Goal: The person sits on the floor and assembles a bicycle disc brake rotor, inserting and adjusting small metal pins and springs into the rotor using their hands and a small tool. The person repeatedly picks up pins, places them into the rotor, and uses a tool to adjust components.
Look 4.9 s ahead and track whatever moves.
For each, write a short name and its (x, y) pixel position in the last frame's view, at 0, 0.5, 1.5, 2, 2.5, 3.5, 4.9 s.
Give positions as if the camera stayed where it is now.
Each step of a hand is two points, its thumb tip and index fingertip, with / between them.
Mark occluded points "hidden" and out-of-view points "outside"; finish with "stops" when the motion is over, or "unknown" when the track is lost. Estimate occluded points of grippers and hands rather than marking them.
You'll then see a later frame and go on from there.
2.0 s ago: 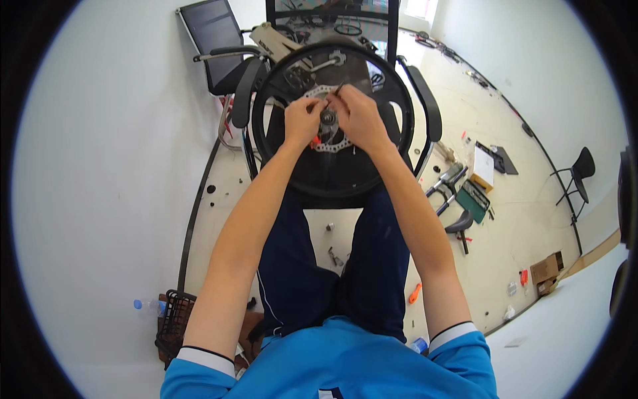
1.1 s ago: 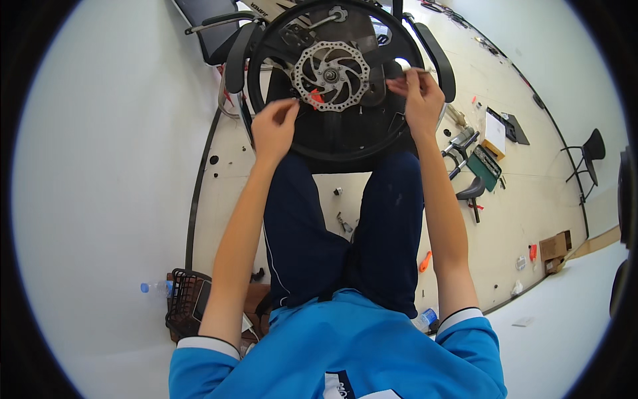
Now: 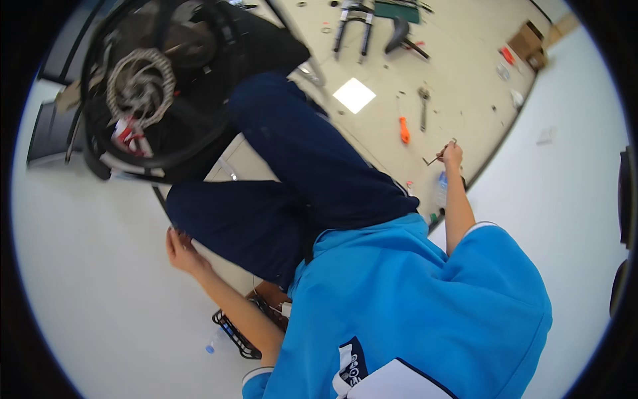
black L-shaped hex key: (439, 155) (424, 156) (502, 102) (491, 96) (410, 54) (144, 79) (148, 70)
small metal bolt: hidden (495, 99) (495, 99) hidden hidden (142, 88) (151, 80)
left hand: (172, 232)/(170, 227) (126, 162)/(125, 155) unknown
right hand: (448, 139)/(442, 147) (425, 141)/(421, 149) (498, 104)/(501, 102) (491, 100)/(493, 101) (407, 61)/(407, 59) (144, 82)/(131, 83) (149, 77)/(138, 78)

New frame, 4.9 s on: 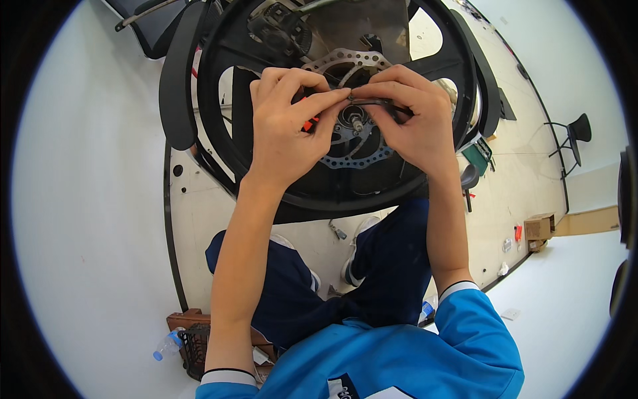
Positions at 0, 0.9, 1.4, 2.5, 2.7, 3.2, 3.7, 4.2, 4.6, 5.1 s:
black L-shaped hex key: (381, 103) (378, 102) (448, 74) (405, 129) (396, 137) (392, 141) (406, 148) (386, 144) (376, 141) (387, 156)
left hand: (332, 104)/(346, 89) (343, 106)/(345, 95) (337, 106)/(348, 90) (338, 108)/(354, 89) (342, 108)/(355, 92) (343, 110)/(355, 95) (351, 110)/(362, 96) (338, 113)/(358, 96) (342, 114)/(356, 98) (346, 114)/(354, 100)
right hand: (368, 105)/(361, 92) (371, 105)/(356, 93) (453, 53)/(418, 70) (363, 113)/(375, 106) (357, 114)/(368, 103) (370, 123)/(373, 110) (379, 125)/(366, 112) (362, 127)/(360, 110) (362, 128)/(375, 112) (361, 136)/(369, 116)

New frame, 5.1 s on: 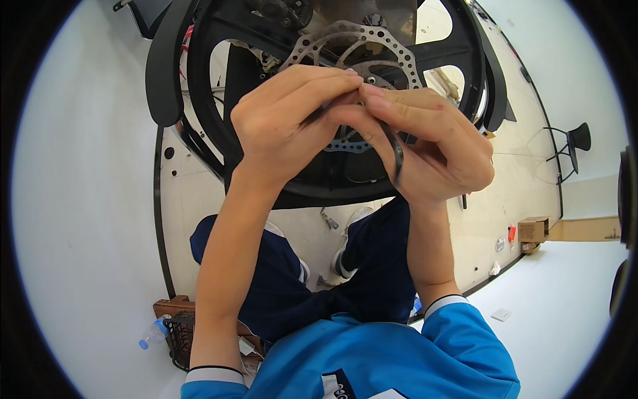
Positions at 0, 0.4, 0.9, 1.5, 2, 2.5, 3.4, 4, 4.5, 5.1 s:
black L-shaped hex key: (391, 138) (370, 124) (385, 125) (367, 75) (358, 64) (360, 37) (393, 64) (380, 55) (380, 43) outside
left hand: (347, 92)/(356, 77) (338, 92)/(358, 75) (312, 67)/(322, 49) (339, 83)/(346, 64) (346, 84)/(347, 71) (352, 82)/(349, 74) (346, 83)/(353, 70) (305, 77)/(304, 78) (276, 124)/(279, 133) (299, 133)/(298, 137)
right hand: (362, 115)/(373, 92) (365, 104)/(359, 86) (379, 107)/(379, 86) (385, 87)/(382, 69) (384, 74)/(372, 61) (382, 24)/outside (414, 64)/(437, 51) (363, 54)/(402, 45) (342, 72)/(405, 60) (309, 6)/(377, 32)

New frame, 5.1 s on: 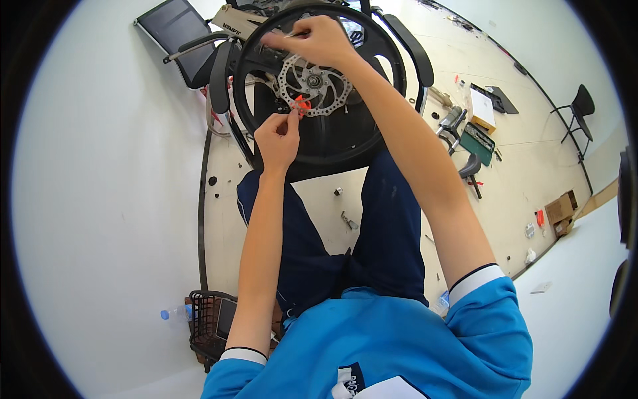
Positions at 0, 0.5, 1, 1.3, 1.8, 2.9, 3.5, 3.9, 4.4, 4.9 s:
black L-shaped hex key: (291, 35) (363, 98) (371, 91) (364, 92) hidden (335, 131) (336, 154) (333, 170) (334, 150) (335, 161)
left hand: (294, 114)/(296, 120) (306, 114)/(304, 116) (314, 115)/(311, 119) (316, 120)/(313, 124) (308, 122)/(308, 128) (323, 126)/(324, 126) outside outside (299, 4)/(300, 7) (303, 29)/(304, 27)
right hand: (276, 46)/(312, 50) (346, 89)/(357, 102) (357, 86)/(357, 96) (357, 92)/(359, 109) (355, 104)/(362, 121) (336, 137)/(352, 147) (332, 157)/(348, 165) (331, 171)/(347, 174) (329, 162)/(347, 166) (328, 165)/(341, 168)

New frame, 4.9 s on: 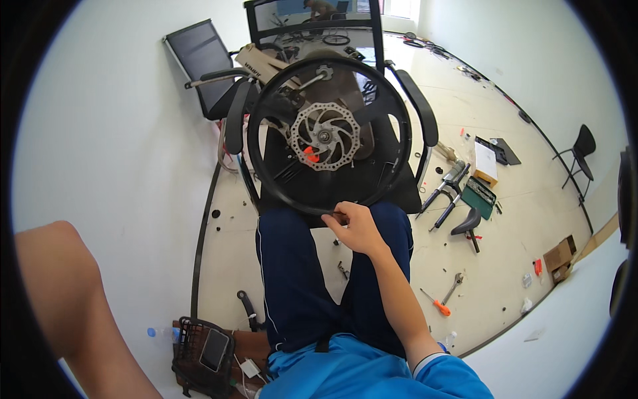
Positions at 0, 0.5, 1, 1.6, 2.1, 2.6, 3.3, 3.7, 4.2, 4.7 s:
black L-shaped hex key: (334, 213) (323, 221) (330, 207) (365, 139) (336, 121) (333, 112) (346, 106) (341, 111) (346, 117) (345, 116)
left hand: (315, 84)/(316, 81) (316, 88)/(317, 84) (307, 75)/(311, 69) outside (320, 130)/(325, 123) (319, 127)/(318, 123) stops
right hand: (326, 217)/(339, 221) (324, 224)/(336, 226) (328, 217)/(341, 220) (361, 149)/(364, 165) (333, 126)/(354, 129) (328, 119)/(347, 116) (341, 116)/(362, 105) (338, 117)/(360, 111) (341, 118)/(362, 116) (338, 119)/(362, 117)

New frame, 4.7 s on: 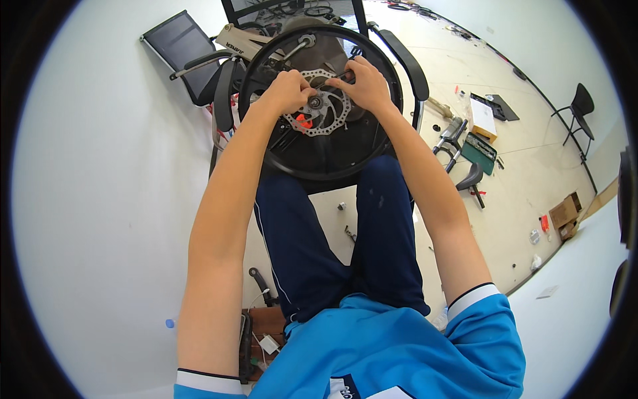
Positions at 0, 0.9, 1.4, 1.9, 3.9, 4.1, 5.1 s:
black L-shaped hex key: (334, 80) (335, 75) (313, 83) (318, 86) (343, 130) (337, 134) hidden
left hand: (313, 92)/(308, 93) (279, 122)/(281, 115) (272, 127)/(276, 122) (275, 131)/(279, 127) (322, 140)/(323, 136) (313, 138)/(315, 137) (294, 137)/(297, 137)
right hand: (327, 83)/(351, 79) (327, 84)/(342, 70) (312, 92)/(320, 87) (312, 91)/(317, 87) (365, 128)/(362, 130) (362, 131)/(360, 132) unknown

